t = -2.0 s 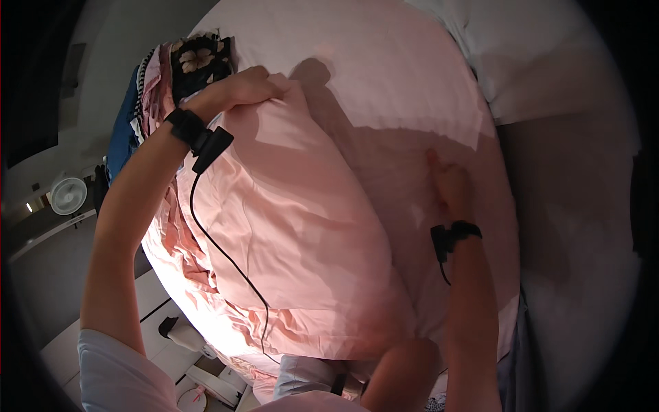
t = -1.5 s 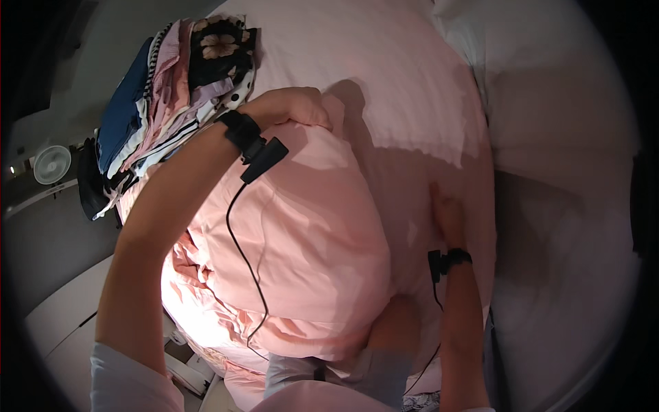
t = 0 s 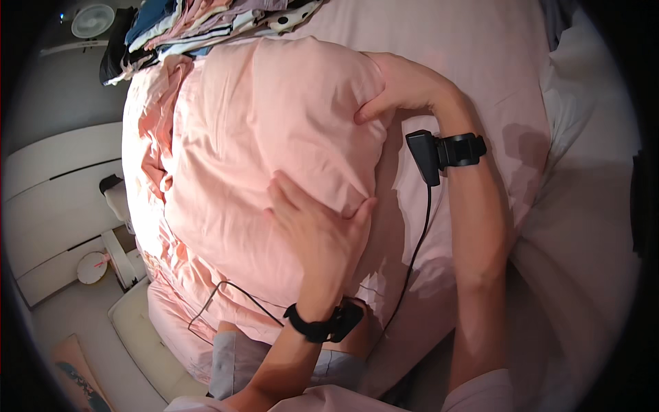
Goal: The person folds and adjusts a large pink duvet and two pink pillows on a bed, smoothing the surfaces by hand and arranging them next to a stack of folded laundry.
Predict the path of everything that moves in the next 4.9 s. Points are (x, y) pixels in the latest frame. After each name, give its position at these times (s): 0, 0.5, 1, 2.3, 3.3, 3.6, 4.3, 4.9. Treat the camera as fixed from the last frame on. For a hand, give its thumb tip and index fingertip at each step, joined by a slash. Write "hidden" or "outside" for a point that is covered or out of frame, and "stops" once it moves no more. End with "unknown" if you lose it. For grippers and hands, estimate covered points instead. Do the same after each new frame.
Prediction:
large pink duvet: (242, 165) (245, 163) (268, 190) (247, 194) (221, 187) (215, 199) (208, 190) (222, 176)
left hand: (359, 199)/(274, 172) (326, 215)/(278, 179) (400, 81)/(394, 60) (370, 57)/(369, 48) (324, 319)/(329, 306) (311, 338)/(317, 329) (260, 234)/(256, 208) (202, 286)/(196, 265)
right hand: (361, 107)/(346, 79) (403, 72)/(412, 53) (447, 133)/(395, 85) (318, 287)/(308, 282) (341, 88)/(372, 77) (326, 129)/(375, 112) (324, 237)/(363, 229) (328, 292)/(358, 300)

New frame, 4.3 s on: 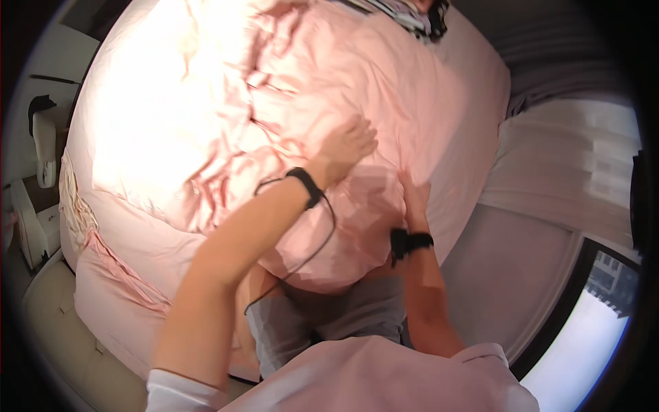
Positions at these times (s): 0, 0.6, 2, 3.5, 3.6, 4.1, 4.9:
large pink duvet: (268, 118) (281, 112) (277, 176) (305, 165) (322, 165) (367, 156) (363, 171)
left hand: (364, 167)/(381, 143) (250, 231)/(241, 203) (246, 230)/(232, 210) (246, 233)/(262, 218) (291, 258)/(313, 243) (356, 218)/(360, 225) (339, 254)/(348, 261)
right hand: (402, 179)/(413, 181) (384, 230)/(400, 237) (351, 320)/(360, 304) (330, 283)/(337, 274) (330, 288)/(335, 272) (314, 264)/(345, 252) (309, 263)/(334, 265)

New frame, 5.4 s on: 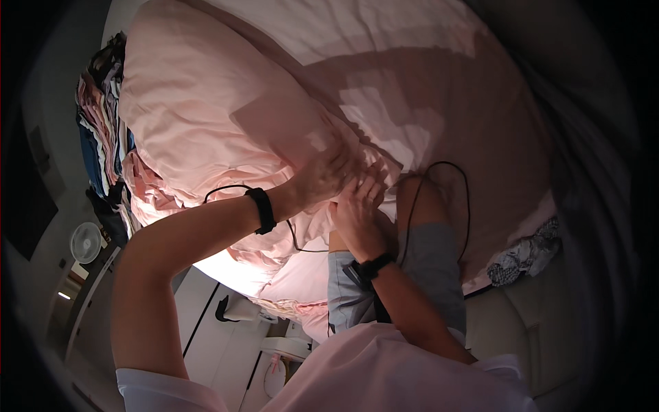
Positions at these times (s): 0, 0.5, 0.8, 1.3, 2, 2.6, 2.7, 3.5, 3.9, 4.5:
large pink duvet: (221, 149) (209, 158) (201, 154) (186, 143) (216, 152) (204, 170) (207, 174) (257, 189) (269, 183) (270, 184)
left hand: (335, 171)/(341, 160) (316, 162)/(330, 147) (305, 165)/(314, 152) (272, 141)/(283, 128) (316, 131)/(319, 120) (343, 187)/(348, 176) (344, 197)/(345, 187) (371, 198)/(364, 181) (387, 161)/(377, 144) (393, 173)/(381, 153)
right hand: (339, 193)/(352, 173) (333, 195)/(352, 171) (311, 183)/(326, 163) (296, 166)/(302, 133) (367, 172)/(372, 175) (351, 202)/(362, 171) (359, 200)/(367, 180) (373, 140)/(369, 135) (355, 152)/(360, 142) (369, 171)/(385, 148)

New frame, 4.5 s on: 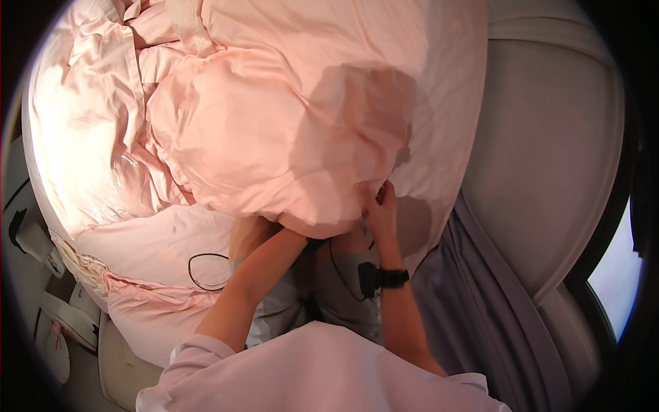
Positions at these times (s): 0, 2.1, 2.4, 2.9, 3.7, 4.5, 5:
large pink duvet: (211, 108) (171, 59) (179, 44) (218, 44) (191, 34) hidden (78, 101)
left hand: (341, 195)/(338, 173) (249, 171)/(233, 157) (255, 168)/(239, 171) (316, 211)/(320, 198) (353, 182)/(330, 184) (106, 310)/(107, 296) (83, 238)/(98, 231)
right hand: (354, 184)/(364, 176) (471, 286)/(474, 279) (537, 215)/(535, 208) outside outside unknown

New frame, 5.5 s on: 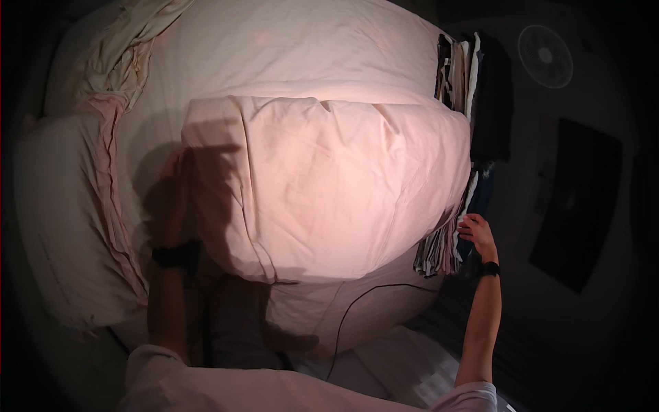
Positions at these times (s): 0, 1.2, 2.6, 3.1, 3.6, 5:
large pink duvet: (324, 185) (348, 169) (269, 183) (273, 189) (277, 193) (300, 170)
left hand: (176, 158)/(181, 153) (146, 90)/(146, 95) (253, 260)/(242, 248) (269, 276)/(266, 263) (269, 283)/(268, 279) (241, 261)/(242, 254)
right hand: (461, 213)/(460, 213) (453, 106)/(453, 106) (466, 323)/(469, 307) (289, 278)/(292, 266) (288, 259)/(288, 249) (381, 242)/(371, 232)

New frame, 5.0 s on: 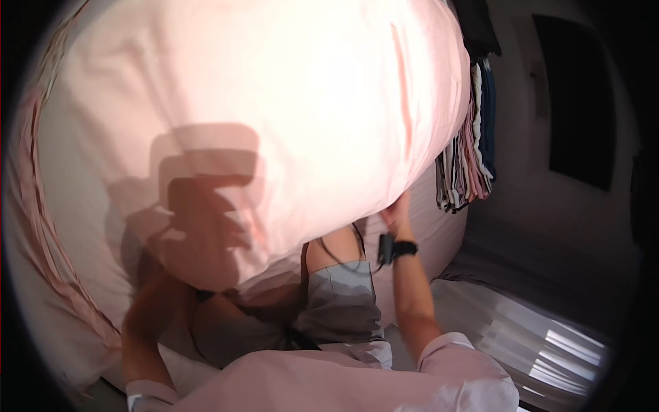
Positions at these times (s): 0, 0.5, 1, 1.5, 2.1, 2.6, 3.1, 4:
large pink duvet: (278, 108) (278, 119) (256, 118) (301, 108) (315, 83) (353, 106) (333, 135) (395, 92)
left hand: (226, 250)/(226, 239) (220, 268)/(222, 255) (210, 291)/(213, 277) (202, 243)/(208, 243) (176, 238)/(180, 223) (174, 268)/(171, 245) (133, 282)/(131, 264) (352, 180)/(366, 161)
right hand: (404, 182)/(387, 175) (326, 207)/(311, 191) (276, 273)/(273, 255) (310, 251)/(312, 232) (410, 297)/(412, 290) (435, 145)/(428, 129) (443, 123)/(435, 119) (416, 122)/(418, 126)

